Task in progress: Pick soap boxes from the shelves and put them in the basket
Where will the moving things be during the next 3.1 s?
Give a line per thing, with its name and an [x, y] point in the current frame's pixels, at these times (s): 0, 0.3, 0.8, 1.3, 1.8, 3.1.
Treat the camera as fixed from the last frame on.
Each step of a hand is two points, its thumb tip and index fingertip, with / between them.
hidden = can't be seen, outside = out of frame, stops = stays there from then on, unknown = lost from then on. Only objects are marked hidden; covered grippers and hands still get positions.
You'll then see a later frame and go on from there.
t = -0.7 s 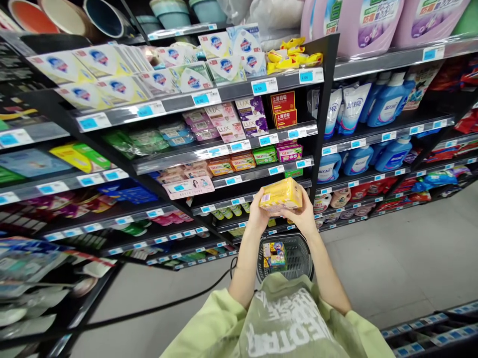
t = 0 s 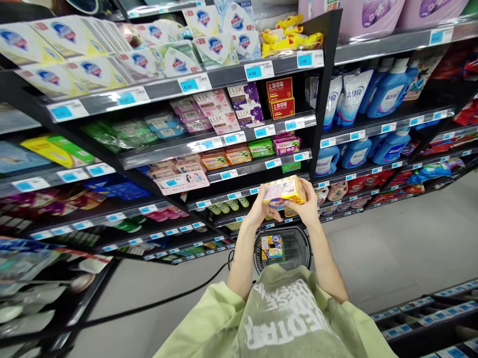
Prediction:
yellow and blue OMO soap pack: [284, 192] [284, 192] [279, 189] [274, 187] [265, 189] [273, 195]
left hand: [263, 182]/[285, 196] [270, 183]/[274, 181] [265, 180]/[272, 181] [258, 179]/[270, 181] unknown
right hand: [282, 200]/[296, 179] [299, 183]/[293, 182] [294, 182]/[289, 183] [272, 194]/[286, 177] [259, 201]/[271, 180] [280, 197]/[280, 190]

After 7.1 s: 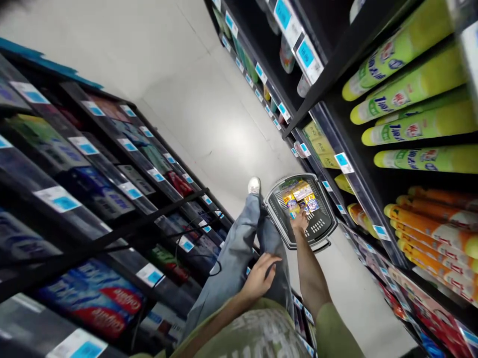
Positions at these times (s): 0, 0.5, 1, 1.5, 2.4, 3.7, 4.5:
yellow soap pack with green and blue stripe: [294, 211] [290, 217] [286, 266] outside hidden hidden hidden
left hand: [274, 265]/[283, 261] [273, 269]/[280, 265] [287, 318]/[286, 289] outside unknown
right hand: [291, 218]/[303, 207] [285, 220]/[293, 214] [284, 280]/[290, 264] outside unknown

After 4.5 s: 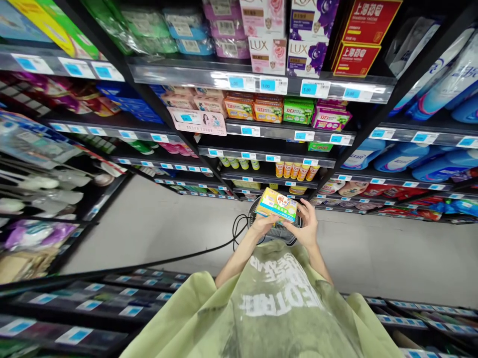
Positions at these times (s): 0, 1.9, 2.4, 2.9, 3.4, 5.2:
yellow soap pack with green and blue stripe: [277, 206] hidden hidden [239, 208] [224, 189] hidden

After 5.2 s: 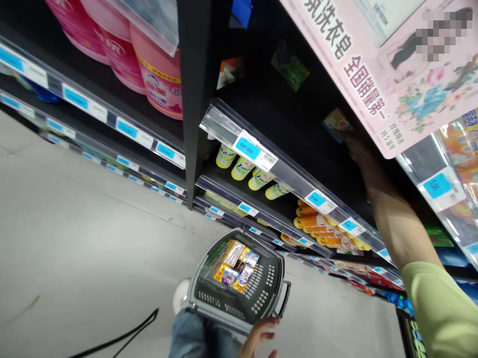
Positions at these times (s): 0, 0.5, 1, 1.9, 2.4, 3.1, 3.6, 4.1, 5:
yellow and blue OMO soap pack: [250, 259] [250, 259] [250, 259] [245, 255] [261, 259] outside hidden outside hidden

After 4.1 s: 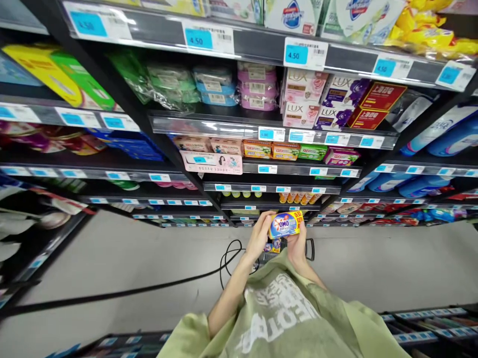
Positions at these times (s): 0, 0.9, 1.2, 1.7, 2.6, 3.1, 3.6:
yellow and blue OMO soap pack: [286, 224] [283, 227] [284, 227] [286, 226] [289, 229] [279, 239] [290, 244]
left hand: [269, 215]/[276, 215] [267, 215]/[270, 213] [268, 215]/[270, 213] [287, 231]/[276, 209] [277, 232]/[283, 235] [276, 251]/[275, 225] [280, 245]/[294, 230]
right hand: [301, 220]/[288, 220] [292, 230]/[288, 223] [292, 229]/[288, 222] [289, 231]/[291, 220] [293, 234]/[300, 231] [280, 252]/[289, 228] [288, 245]/[293, 233]

